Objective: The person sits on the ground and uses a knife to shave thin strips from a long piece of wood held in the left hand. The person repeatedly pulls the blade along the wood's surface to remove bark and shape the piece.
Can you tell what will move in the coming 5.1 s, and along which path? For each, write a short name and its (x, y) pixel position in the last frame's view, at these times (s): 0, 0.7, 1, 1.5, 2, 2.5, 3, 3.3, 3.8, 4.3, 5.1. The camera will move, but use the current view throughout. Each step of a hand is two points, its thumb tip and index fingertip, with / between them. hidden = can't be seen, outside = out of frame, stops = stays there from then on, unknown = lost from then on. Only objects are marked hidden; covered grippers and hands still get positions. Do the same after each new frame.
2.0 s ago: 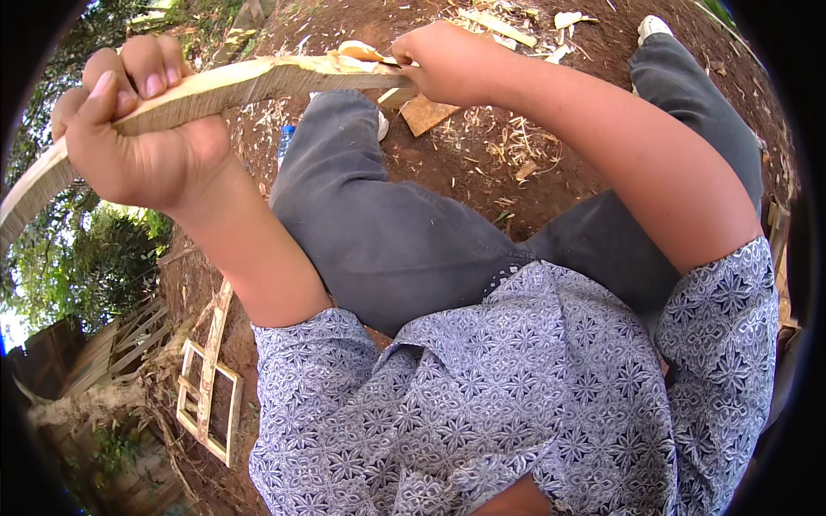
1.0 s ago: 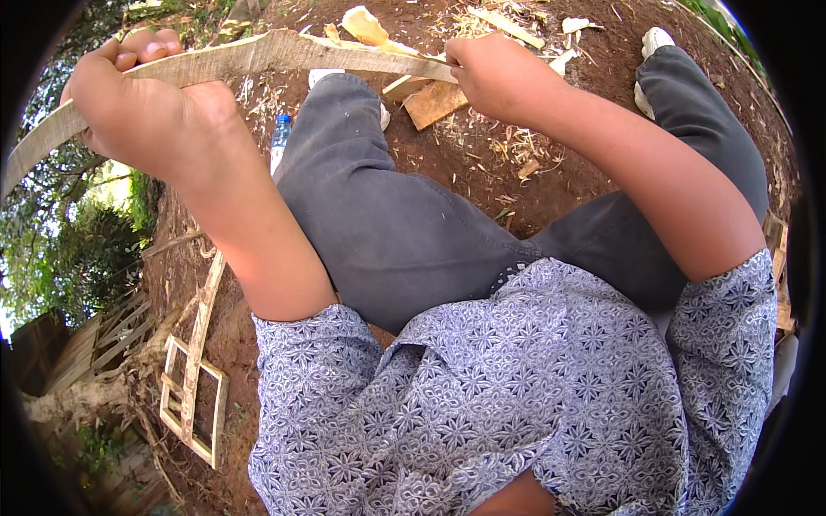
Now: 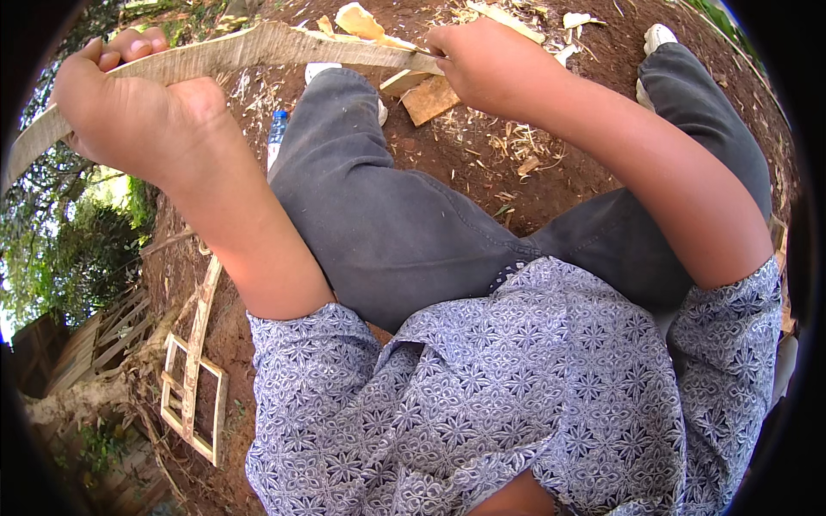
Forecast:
long pale piece of wood: (206, 58) (257, 31) (256, 64) (206, 64) outside (251, 61) (222, 46) (212, 47) (224, 34) (218, 72) (209, 59)
wooden-handled knife: (434, 54) (457, 50) (500, 53) (457, 57) (464, 38) (468, 48) (469, 43) (469, 67) (463, 60) stops
left hand: (94, 58)/(98, 60) (111, 8)/(103, 79) (100, 118)/(102, 157) (100, 57)/(103, 85) unknown
right hand: (452, 58)/(446, 53) (465, 58)/(463, 57) (470, 50)/(470, 53) (471, 63)/(470, 60) (480, 49)/(473, 45) (477, 54)/(476, 55) (479, 50)/(487, 50) (481, 70)/(482, 66) (480, 70)/(483, 70) (475, 71)/(480, 72) (473, 62)/(500, 71)

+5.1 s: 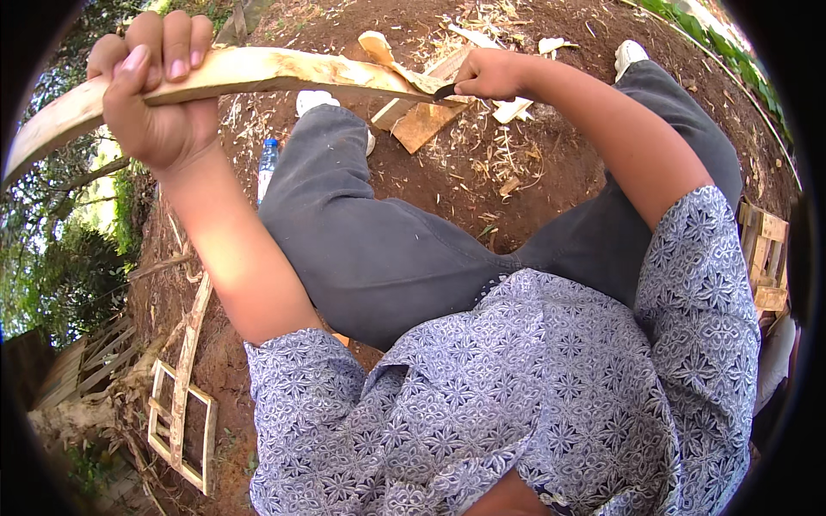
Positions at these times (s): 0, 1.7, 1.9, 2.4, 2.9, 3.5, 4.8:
long pale piece of wood: (239, 70) (220, 75) (214, 81) (216, 81) (219, 80) (227, 77) (266, 86)
wooden-handled knife: (448, 90) (394, 94) (432, 117) (397, 92) (391, 87) (393, 89) (425, 98)
left hand: (142, 57)/(125, 95) (140, 49)/(130, 58) (140, 53)/(120, 56) (132, 51)/(125, 52) (131, 51)/(128, 45) (129, 44)/(120, 43) (180, 30)/(146, 68)
right hand: (457, 89)/(482, 97) (401, 97)/(408, 112) (402, 91)/(415, 111) (406, 99)/(414, 102) (397, 94)/(407, 99) (400, 93)/(411, 103) (418, 109)/(428, 102)

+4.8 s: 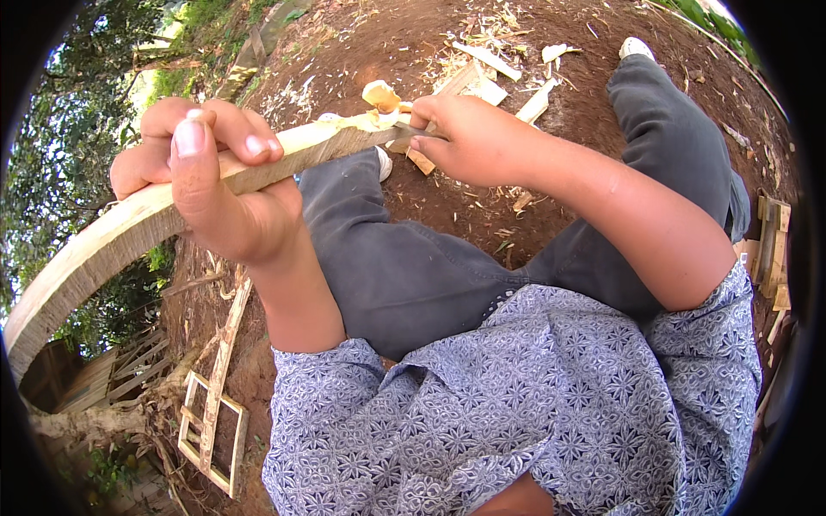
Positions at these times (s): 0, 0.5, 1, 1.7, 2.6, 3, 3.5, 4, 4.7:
long pale piece of wood: (258, 168) (233, 161) (289, 144) (260, 144) (275, 144) (308, 138) (301, 136) (374, 123) (359, 133)
wooden-handled knife: (419, 132) (397, 126) (412, 122) (403, 130) (414, 122) (408, 121) (399, 125) (430, 117) (409, 124)
left hand: (183, 134)/(164, 161) (146, 126)/(165, 158) (193, 121)/(177, 162) (166, 116)/(178, 165) (186, 109)/(179, 154) (218, 89)/(207, 162) (191, 101)/(200, 166) (268, 115)/(233, 182) (276, 181)/(230, 209)
right hand: (413, 144)/(424, 134) (420, 147)/(425, 138) (437, 138)/(451, 142) (424, 158)/(433, 155) (433, 133)/(442, 131) (440, 151)/(455, 154) (440, 164)/(448, 163) (468, 127)/(477, 140) (453, 147)/(465, 150)

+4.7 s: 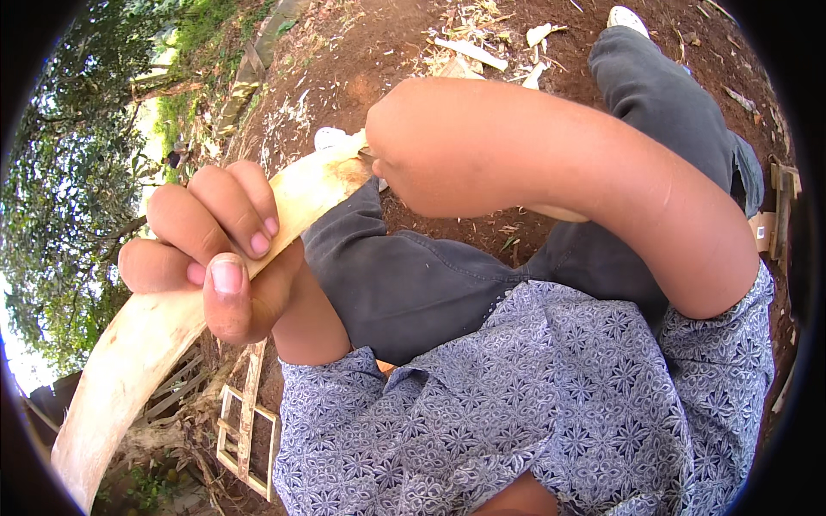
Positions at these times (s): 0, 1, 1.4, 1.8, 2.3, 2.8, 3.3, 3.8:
long pale piece of wood: (290, 204) (226, 207) (214, 227) (203, 240) (201, 250) (206, 251) (206, 255) (209, 265)
wooden-handled knife: (368, 155) (376, 186) (407, 188) (370, 198) (393, 177) (370, 203) (388, 199) (369, 211)
left hand: (225, 268)/(204, 286) (148, 242)/(161, 248) (148, 242)/(161, 248) (159, 252)/(157, 250) (174, 253)/(155, 244) (174, 260)/(154, 247) (178, 263)/(154, 251) (185, 287)/(165, 264)
right hand: (413, 172)/(429, 169) (372, 195)/(370, 180) (370, 228)/(330, 150) (362, 306)/(270, 119) (421, 374)/(257, 84) (353, 249)/(304, 152) (360, 244)/(292, 118) (367, 335)/(265, 122)

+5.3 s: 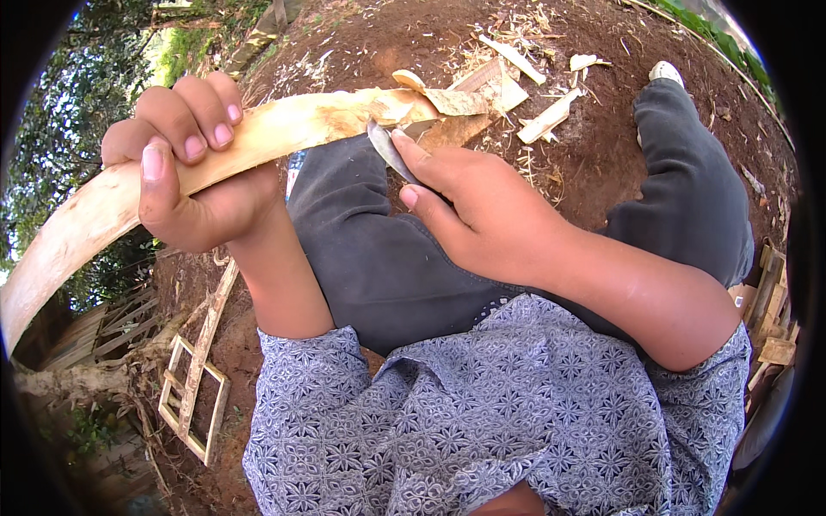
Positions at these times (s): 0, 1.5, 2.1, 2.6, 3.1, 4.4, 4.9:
long pale piece of wood: (252, 139) (259, 127) (263, 110) (256, 129) (257, 158) (265, 149) (263, 158)
wooden-handled knife: (410, 174) (392, 176) (388, 128) (394, 145) (496, 111) (447, 111) (443, 112)
left hand: (150, 158)/(162, 165) (146, 150)/(159, 157) (144, 127)/(156, 138) (162, 142)/(172, 151) (174, 186)/(184, 123) (169, 176)/(172, 131) (162, 172)/(183, 140)
right hand: (415, 192)/(405, 145) (395, 203)/(390, 146) (398, 148)/(386, 123) (403, 171)/(386, 130) (466, 24)/(442, 7) (459, 120)/(454, 92) (442, 114)/(453, 79)

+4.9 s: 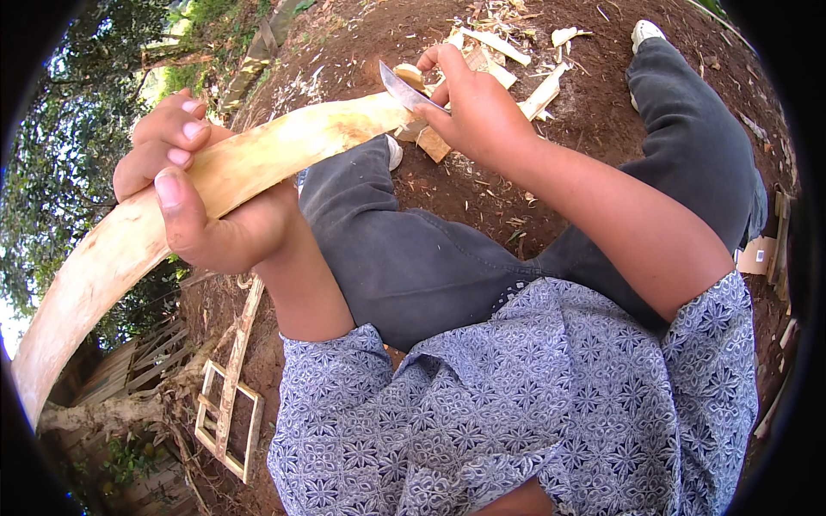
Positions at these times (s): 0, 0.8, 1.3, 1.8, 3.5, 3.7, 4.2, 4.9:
long pale piece of wood: (248, 164) (259, 162) (250, 171) (262, 160) (221, 159) (230, 155) (250, 157) (273, 155)
wooden-handled knife: (426, 104) (424, 109) (348, 122) (385, 105) (486, 122) (500, 166) (484, 146) (464, 112)
left hand: (163, 185)/(178, 157) (168, 192)/(171, 147) (178, 202)/(176, 152) (173, 207)/(144, 127) (121, 218)/(132, 124) (124, 216)/(142, 130) (108, 192)/(155, 167) (111, 199)/(167, 171)
right hand: (425, 106)/(430, 72) (428, 117)/(436, 101) (361, 138)/(371, 125) (400, 118)/(410, 107) (467, 104)/(471, 97) (479, 135)/(483, 131) (483, 153)/(464, 125) (474, 120)/(472, 113)

